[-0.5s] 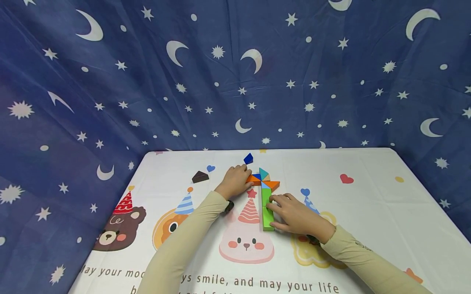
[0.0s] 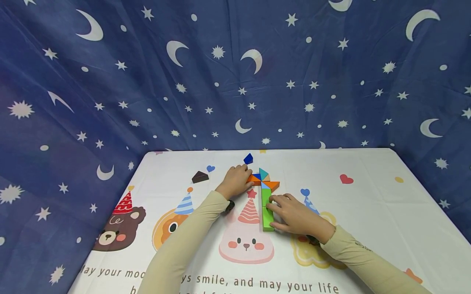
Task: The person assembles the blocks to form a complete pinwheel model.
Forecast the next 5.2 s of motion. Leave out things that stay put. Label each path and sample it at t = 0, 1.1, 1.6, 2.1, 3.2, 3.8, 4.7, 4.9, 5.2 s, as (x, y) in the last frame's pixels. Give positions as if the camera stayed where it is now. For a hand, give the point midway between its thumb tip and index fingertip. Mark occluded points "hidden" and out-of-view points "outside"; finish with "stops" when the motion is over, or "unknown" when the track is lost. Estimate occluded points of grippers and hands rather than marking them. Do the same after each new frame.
dark blue kite-shaped block: (249, 158) (249, 158) (249, 159) (250, 159) (247, 162) (238, 169) (235, 179) stops
left hand: (252, 178) (241, 161) (247, 156) (250, 157) (249, 161) (239, 168) (237, 179) stops

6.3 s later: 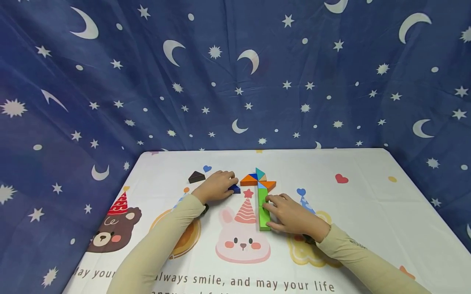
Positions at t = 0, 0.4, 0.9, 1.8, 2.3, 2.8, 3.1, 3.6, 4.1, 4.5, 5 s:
dark brown block: (197, 177) (197, 177) (199, 180) (204, 184) (219, 196) (237, 205) (244, 207) (248, 203) (250, 198) (250, 198) (252, 194)
left hand: (235, 187) (239, 189) (221, 179) (201, 183) (217, 196) (234, 203) (242, 204) (251, 198) (245, 195) (250, 199) (250, 195)

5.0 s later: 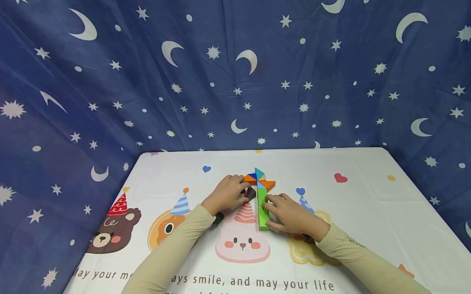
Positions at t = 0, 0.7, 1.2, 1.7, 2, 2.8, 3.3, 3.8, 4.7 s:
left hand: (249, 194) (249, 191) (250, 190) (249, 188) (243, 187) (239, 188) (246, 191) (246, 191) (241, 190)

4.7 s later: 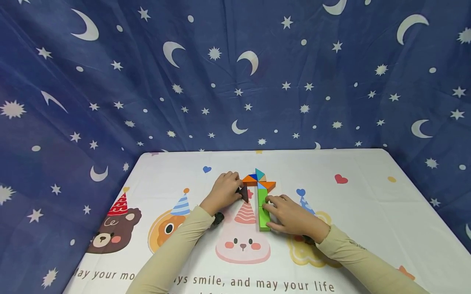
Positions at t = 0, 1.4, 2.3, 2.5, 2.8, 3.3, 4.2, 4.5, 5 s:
dark brown block: (244, 193) (246, 193) (246, 191) (249, 191) (252, 190) stops
left hand: (241, 191) (241, 193) (248, 191) (251, 191) (252, 192) (250, 191) (251, 189) (248, 188) (232, 188)

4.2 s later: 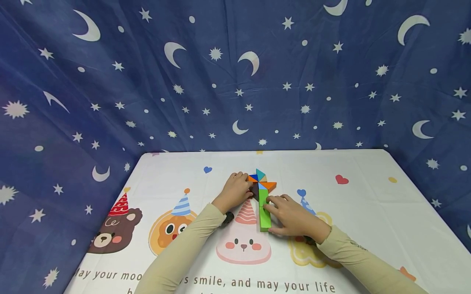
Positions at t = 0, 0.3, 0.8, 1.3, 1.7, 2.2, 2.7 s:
dark blue kite-shaped block: hidden hidden (234, 189) (237, 190) (243, 187) (248, 186) (251, 185)
left hand: (251, 190) (249, 188) (232, 189) (235, 191) (240, 189) (245, 190) (247, 190)

